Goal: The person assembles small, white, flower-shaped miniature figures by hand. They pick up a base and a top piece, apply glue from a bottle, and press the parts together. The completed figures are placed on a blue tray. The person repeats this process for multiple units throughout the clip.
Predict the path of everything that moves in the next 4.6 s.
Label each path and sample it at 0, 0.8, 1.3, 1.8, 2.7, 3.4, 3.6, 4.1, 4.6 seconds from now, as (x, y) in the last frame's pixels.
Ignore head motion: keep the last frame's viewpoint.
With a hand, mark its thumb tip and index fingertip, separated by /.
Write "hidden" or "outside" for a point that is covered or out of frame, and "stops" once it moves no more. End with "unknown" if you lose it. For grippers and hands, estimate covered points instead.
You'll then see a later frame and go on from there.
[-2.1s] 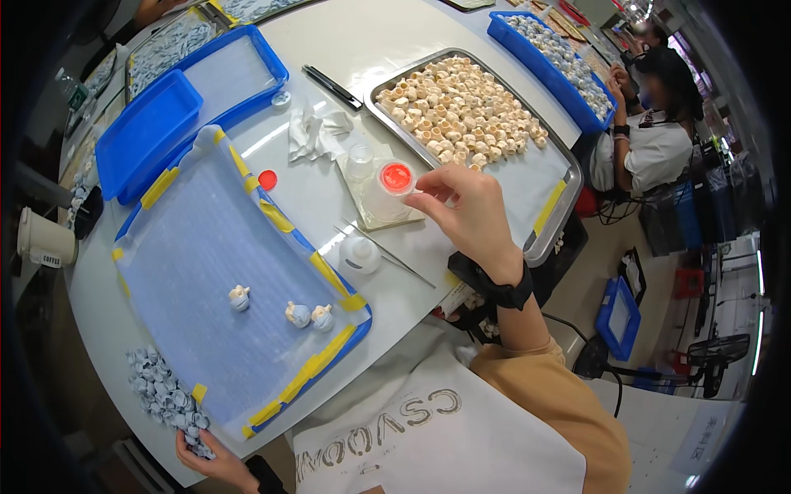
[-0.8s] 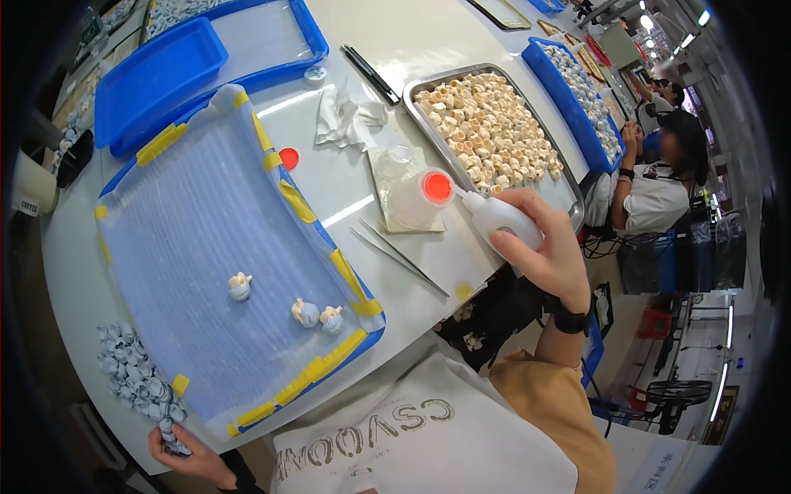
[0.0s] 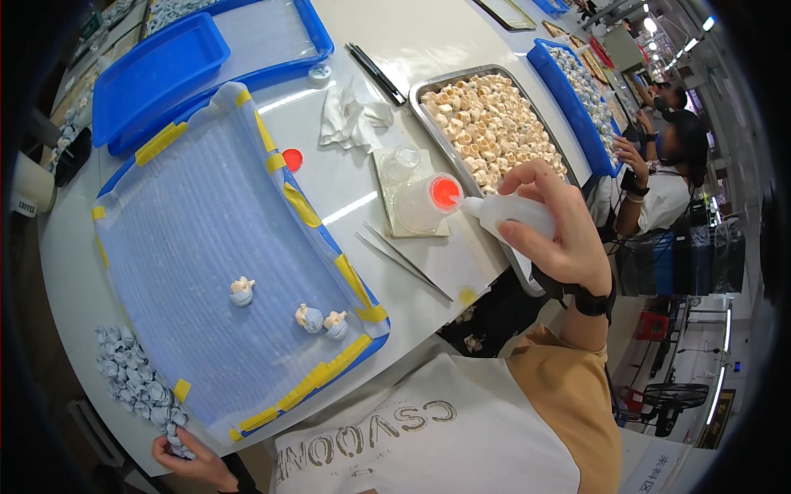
white glue squeeze bottle: (513, 217) (514, 222) (515, 223) (512, 230) (373, 248) (367, 257) stops
cream figurine head piece: hidden hidden hidden hidden hidden hidden hidden (544, 171) (547, 201)
left hand: (172, 432)/(161, 436) (171, 439)/(171, 436) (169, 441)/(167, 434) (167, 447)/(162, 440) (262, 320)/(251, 325) (294, 305)/(286, 309) (261, 315)/(253, 317) (246, 299)/(237, 293) (237, 444)/(268, 441)
right hand: (509, 228)/(510, 189) (507, 229)/(514, 193) (509, 230)/(515, 194) (508, 237)/(507, 196) (379, 265)/(390, 220) outside/(228, 434) (564, 260)/(563, 201) (542, 185)/(544, 172) (543, 215)/(549, 192)

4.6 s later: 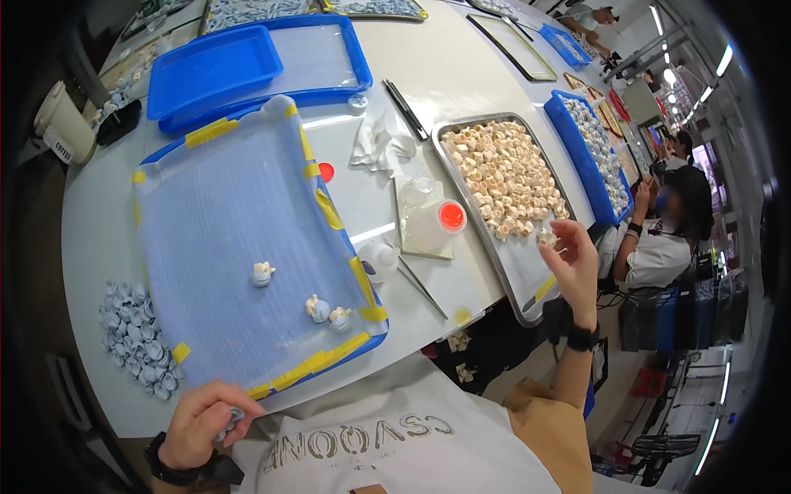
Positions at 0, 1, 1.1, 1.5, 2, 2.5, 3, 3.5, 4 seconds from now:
clear plastic bottle topped with red cap dish: (439, 222) (439, 223) (439, 223) (445, 237) (453, 257) stops
yellowish square pad: (423, 219) (423, 219) (423, 219) (426, 230) (433, 247) stops
small clear plastic cup: (419, 193) (419, 193) (419, 193) (421, 205) (430, 221) stops
cream figurine head piece: (546, 238) (475, 239) (475, 239) (482, 251) (492, 270) (426, 327) (306, 409) (408, 325) (477, 256)
light blue figurine hair piece: (232, 417) (227, 408) (227, 409) (226, 409) (229, 412) (281, 412) (240, 392) (198, 365) (243, 399)
left hand: (225, 406)/(255, 412) (217, 402)/(242, 401) (217, 403)/(242, 402) (215, 406)/(241, 404) (220, 411)/(245, 408) (262, 402)/(290, 390) (293, 414)/(319, 404) (182, 359)/(227, 332) (213, 388)/(253, 388)
right hand: (541, 251)/(548, 231) (432, 241)/(460, 213) (432, 240)/(459, 212) (440, 254)/(464, 225) (448, 277)/(471, 245) (375, 413)/(352, 386) (329, 425)/(315, 396) (453, 354)/(459, 338) (488, 265)/(484, 245)

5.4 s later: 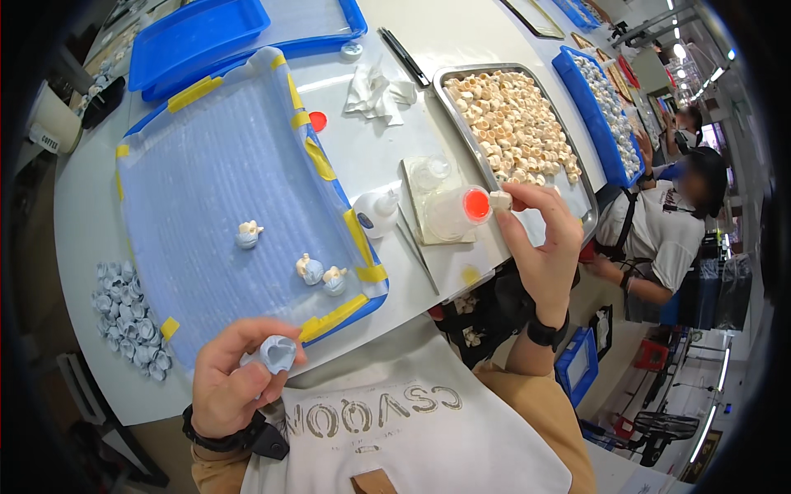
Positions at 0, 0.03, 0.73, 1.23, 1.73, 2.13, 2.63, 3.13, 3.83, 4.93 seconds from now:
cream figurine head piece: (499, 200) (499, 201) (354, 362) (315, 373) (311, 392) (313, 392) (341, 362) (348, 357) (358, 391) (267, 295)
light blue figurine hair piece: (278, 353) (281, 353) (318, 353) (295, 371) (293, 384) (296, 387) (319, 365) (327, 362) (337, 398) hidden
left hand: (261, 367)/(289, 327) (263, 367)/(289, 327) (310, 380)/(298, 333) (311, 385)/(280, 369) (305, 394)/(282, 388) (309, 393)/(284, 386) (327, 390)/(296, 358) (329, 388)/(302, 354) (343, 420)/(310, 389) (184, 315)/(204, 324)
right hand: (504, 214)/(510, 187) (502, 216)/(509, 188) (353, 375)/(346, 346) (335, 392)/(329, 352) (332, 413)/(325, 369) (328, 414)/(324, 366) (340, 394)/(333, 346) (329, 384)/(332, 349) (348, 419)/(341, 379) (329, 350)/(302, 309)

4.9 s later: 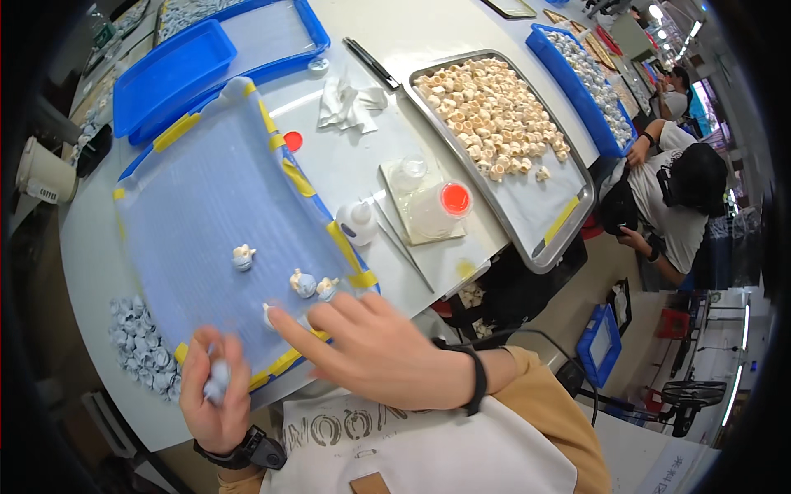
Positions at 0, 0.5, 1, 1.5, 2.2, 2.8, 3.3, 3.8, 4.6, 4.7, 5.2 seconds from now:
clear plastic bottle topped with red cap dish: (441, 206) (443, 208) (439, 208) (430, 211) (423, 216) stops
small clear plastic cup: (409, 174) (409, 174) (412, 172) (416, 172) (425, 175) stops
metal tweezers: (403, 248) (403, 248) (403, 248) (384, 250) (386, 262) stops
cream figurine head piece: (269, 314) (240, 351) stops
cream figurine head piece: hidden hidden hidden hidden (558, 150) (422, 367) (390, 345) (308, 372) (410, 346) (420, 343) (461, 328)
light blue figurine hair piece: hidden hidden hidden hidden (263, 328) (284, 311) (278, 326) (298, 372) (351, 379) (360, 377) (286, 363)
left hand: (191, 340)/(210, 347) (176, 357)/(209, 372) (221, 377)/(241, 371) (180, 357)/(200, 323) (223, 381)/(219, 343) (288, 351)/(274, 314) (280, 352)/(275, 329) (296, 381)/(291, 355) (372, 402)/(353, 363) (374, 394)/(359, 359) (283, 374)/(301, 339)
right hand: (330, 359)/(297, 323) (460, 231)/(465, 156) (446, 230)/(458, 157) (430, 230)/(458, 162) (559, 163)/(565, 138) (429, 378)/(410, 353) (393, 362)/(382, 344) (311, 381)/(303, 362) (370, 370)/(360, 372) (379, 366)/(372, 368) (449, 342)/(449, 321)

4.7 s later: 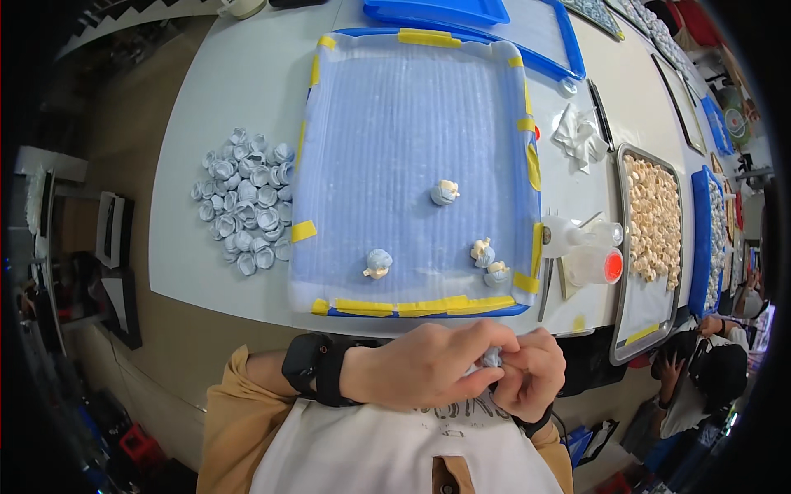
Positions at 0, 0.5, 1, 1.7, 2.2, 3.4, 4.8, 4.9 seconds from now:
cream figurine head piece: (531, 356) (552, 363) hidden hidden hidden (621, 269) (470, 324) (483, 309)
light blue figurine hair piece: (491, 358) (434, 308) (455, 329) (440, 344) (436, 353) (413, 268) (452, 332) (462, 313)
light blue figurine hair piece: hidden hidden hidden hidden hidden (408, 298) (360, 255) (357, 252)
left hand: (491, 379)/(507, 343) (431, 317)/(462, 296) (469, 347)/(482, 335) (461, 371)/(450, 359) (459, 378)/(451, 365) (413, 249)/(440, 235) (427, 289)/(448, 299) (352, 230)/(377, 213)
right hand: (498, 357)/(503, 356) (529, 370)/(544, 353) (471, 346)/(488, 307) (480, 378)/(489, 361) (477, 391)/(496, 365) (617, 279)/(627, 266) (462, 341)/(496, 304) (456, 331)/(495, 296)

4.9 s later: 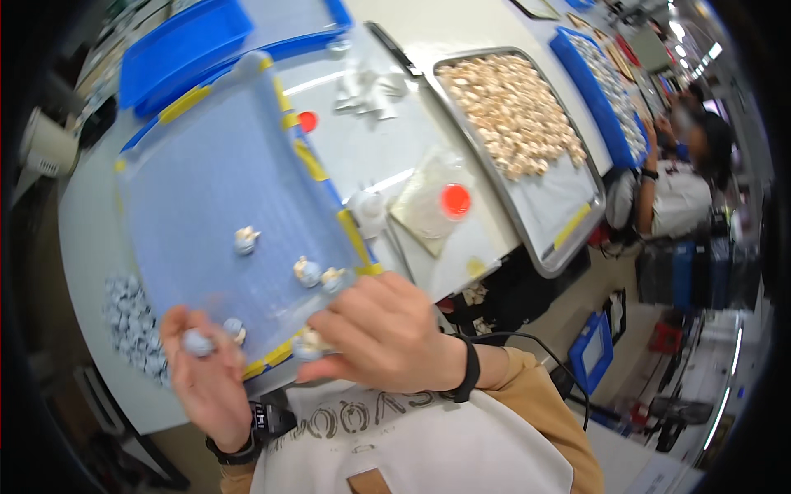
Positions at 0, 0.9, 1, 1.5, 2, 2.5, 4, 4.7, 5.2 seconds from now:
cream figurine head piece: (314, 338) (257, 296) stops
light blue figurine hair piece: (305, 348) (250, 300) stops
cream figurine head piece: hidden (552, 165) (557, 165) (526, 178) (477, 198) (479, 208) (360, 320) (296, 277) (296, 277)
light blue figurine hair piece: (198, 343) (294, 359) (303, 367) (313, 365) (324, 363) (318, 346) (352, 326) (294, 285) (294, 285)
left hand: (181, 332)/(197, 301) (278, 370)/(298, 338) (284, 380)/(309, 345) (353, 407)/(356, 402) (319, 385)/(321, 335) (308, 370)/(305, 317) (278, 441)/(258, 344) (215, 382)/(168, 340) (195, 351)/(158, 290)
right hand: (305, 369)/(320, 320) (546, 175)/(549, 165) (553, 177)/(556, 167) (384, 401)/(359, 385) (481, 210)/(473, 191) (481, 223)/(488, 202) (340, 347)/(341, 303) (335, 339)/(327, 324) (336, 335)/(323, 320)

